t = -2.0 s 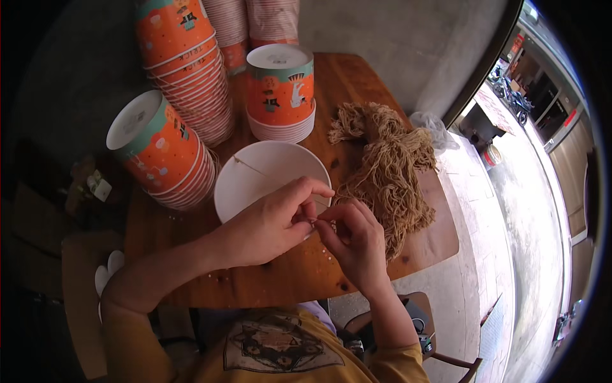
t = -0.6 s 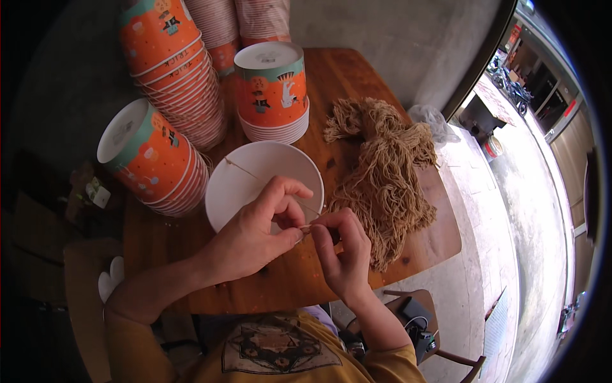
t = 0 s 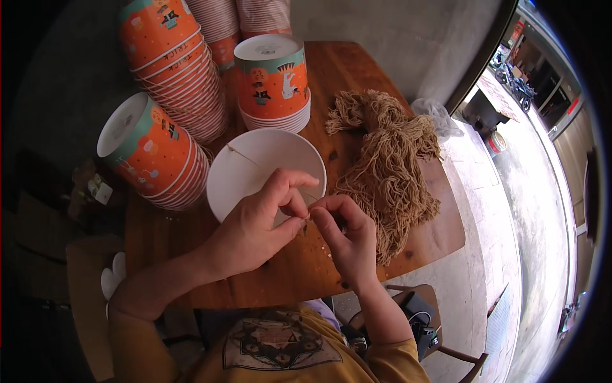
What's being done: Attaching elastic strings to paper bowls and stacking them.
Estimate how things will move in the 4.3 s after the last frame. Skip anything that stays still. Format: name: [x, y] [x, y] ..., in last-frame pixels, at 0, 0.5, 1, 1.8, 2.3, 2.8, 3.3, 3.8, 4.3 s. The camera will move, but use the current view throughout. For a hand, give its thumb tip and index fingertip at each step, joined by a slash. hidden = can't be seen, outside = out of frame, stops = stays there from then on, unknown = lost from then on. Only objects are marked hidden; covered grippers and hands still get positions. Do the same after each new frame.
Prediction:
orange paper bowl with white inside: [265, 177] [264, 181] [267, 181] [267, 181] [270, 182] [275, 178] [282, 175] [276, 191] [277, 186]
tan elastic string: [266, 169] [259, 164] [265, 167] [277, 177] [282, 178] [291, 176] [316, 186] [254, 214] [261, 196]
left hand: [300, 223]/[312, 185] [297, 217]/[303, 177] [299, 221]/[309, 185] [298, 221]/[297, 216] [300, 222]/[297, 217] [291, 218]/[288, 213] [280, 226]/[276, 214] [250, 221]/[243, 217] [254, 208]/[249, 205]
right hand: [314, 212]/[317, 209] [314, 212]/[318, 200] [310, 222]/[313, 212] [320, 233]/[325, 224] [315, 231]/[322, 223] [313, 233]/[319, 226] [329, 225]/[329, 216] [272, 204]/[275, 199] [273, 196]/[275, 190]

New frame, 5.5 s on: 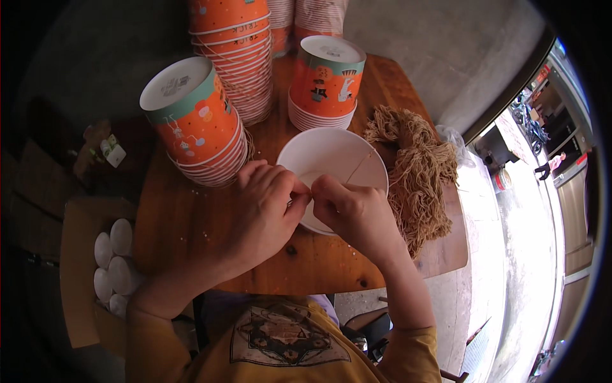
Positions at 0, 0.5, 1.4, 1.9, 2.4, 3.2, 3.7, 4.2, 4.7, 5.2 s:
orange paper bowl with white inside: [332, 178] [328, 176] [328, 178] [310, 185] [151, 80] [189, 108] stops
orange paper bowl with white inside: [326, 78] [326, 78] [326, 78] [326, 78] [326, 78] [325, 73] [339, 50] [361, 49] [293, 166] [295, 168]
tan elastic string: [350, 176] [319, 192] [328, 176] [344, 159] hidden hidden hidden hidden hidden hidden
left hand: [301, 196]/[299, 191] [300, 196]/[298, 189] [290, 208]/[289, 204] [269, 222]/[273, 216] [36, 119]/[53, 84] [305, 157]/[306, 116] [316, 124]/[316, 94] [311, 47]/[322, 32] [280, 217]/[302, 201] [311, 269]/[317, 269]
right hand: [323, 199]/[326, 197] [337, 195]/[342, 189] [339, 171]/[347, 170] [340, 204]/[349, 184] [222, 85]/[222, 104] [334, 57]/[340, 48] [349, 35]/[356, 30] [428, 115]/[431, 103] [387, 183]/[390, 179] [341, 252]/[346, 247]

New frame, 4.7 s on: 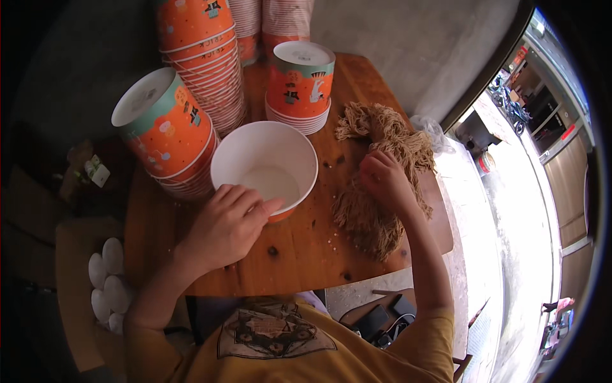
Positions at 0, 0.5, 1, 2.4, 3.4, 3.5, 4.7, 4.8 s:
orange paper bowl with white inside: [265, 169] [266, 171] [266, 171] [265, 174] [263, 175] [263, 175] [257, 183] [257, 183]
tan elastic string: hidden [304, 250] [290, 246] [310, 217] [301, 207] [301, 207] [305, 187] [310, 189]
left hand: [257, 219]/[276, 202] [292, 266]/[298, 265] [269, 251]/[267, 245] [285, 219]/[289, 195] [289, 201]/[292, 200] [290, 201]/[291, 200] [298, 194]/[301, 193] [301, 195]/[302, 198]
right hand: [362, 177]/[364, 173] [319, 247]/[323, 241] [315, 239]/[316, 223] [316, 223]/[322, 219] [300, 211]/[307, 207] [299, 212]/[307, 207] [313, 184]/[310, 181] [317, 178]/[313, 175]

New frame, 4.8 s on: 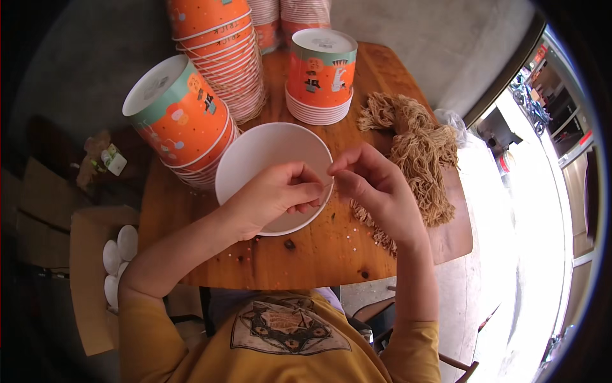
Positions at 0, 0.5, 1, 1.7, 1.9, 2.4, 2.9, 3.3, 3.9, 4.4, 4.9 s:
orange paper bowl with white inside: [274, 175] [276, 176] [281, 178] [280, 179] [278, 177] [284, 175] [286, 174] [287, 171] [296, 175] [300, 178] [306, 180]
tan elastic string: [330, 183] [339, 197] [331, 203] [346, 191] [332, 201] [325, 201] [327, 204] [335, 198] [337, 198] [345, 211] [346, 215]
left hand: [320, 189]/[321, 192] [330, 194]/[329, 198] [334, 189]/[331, 195] [324, 204]/[328, 193] [321, 206]/[332, 186] [321, 196]/[337, 165] [323, 202]/[323, 203] [327, 198]/[328, 191] [330, 198]/[337, 201] [339, 211]/[343, 210] [344, 206]/[347, 215]
right hand: [338, 172]/[333, 168] [349, 165]/[343, 162] [334, 210]/[343, 207] [357, 202]/[357, 186] [338, 204]/[346, 187] [332, 205]/[339, 201] [333, 207]/[339, 203] [337, 206]/[341, 201] [344, 202]/[344, 201] [349, 210]/[354, 209] [354, 214]/[358, 213]

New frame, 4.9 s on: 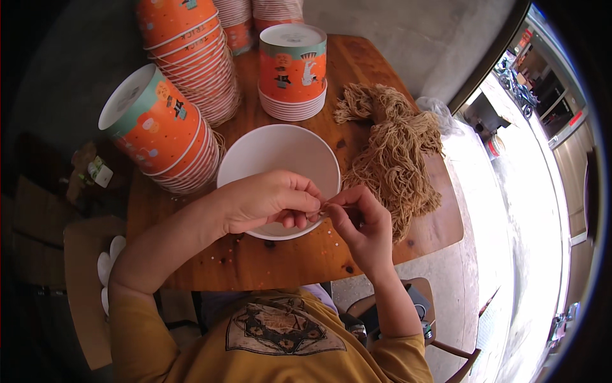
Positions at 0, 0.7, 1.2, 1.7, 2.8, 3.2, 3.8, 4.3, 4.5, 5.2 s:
left hand: [317, 201]/[322, 209] [319, 213]/[314, 207] [320, 205]/[316, 200] [312, 204]/[322, 190] [320, 210]/[328, 179] [322, 206]/[328, 175] [326, 203]/[328, 175] [322, 210]/[332, 180] [316, 206]/[323, 197] [315, 205]/[314, 203]
right hand: [329, 208]/[334, 206] [328, 213]/[336, 210] [327, 215]/[334, 211] [328, 213]/[335, 212] [333, 210]/[339, 208] [334, 205]/[338, 200] [339, 214]/[340, 200] [333, 213]/[340, 204] [337, 211]/[343, 205] [328, 223]/[335, 210]

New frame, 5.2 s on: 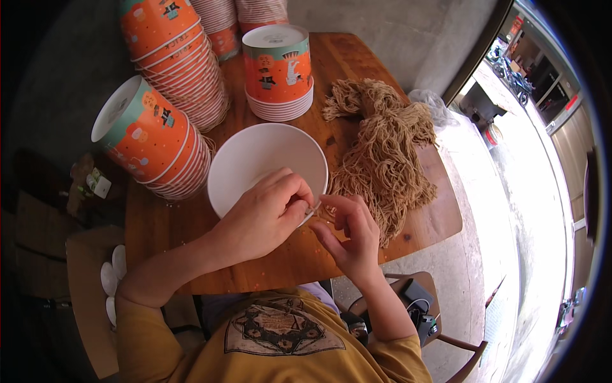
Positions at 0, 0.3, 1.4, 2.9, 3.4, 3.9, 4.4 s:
orange paper bowl with white inside: [267, 174] [267, 174] [265, 169] [263, 177] [258, 177] [254, 171] [262, 174]
tan elastic string: [320, 214] [314, 213] [313, 213] [302, 213] [255, 198] [252, 196] [258, 186]
left hand: [303, 204]/[302, 201] [303, 205]/[301, 202] [294, 196]/[296, 194] [270, 237]/[265, 227] [254, 211]/[248, 206] [245, 225]/[239, 211] [236, 227]/[242, 218]
right hand: [318, 221]/[324, 207] [316, 220]/[324, 212] [321, 225]/[321, 223] [315, 207]/[316, 200] [261, 194]/[266, 188] [267, 169]/[276, 168] [268, 170]/[274, 168]

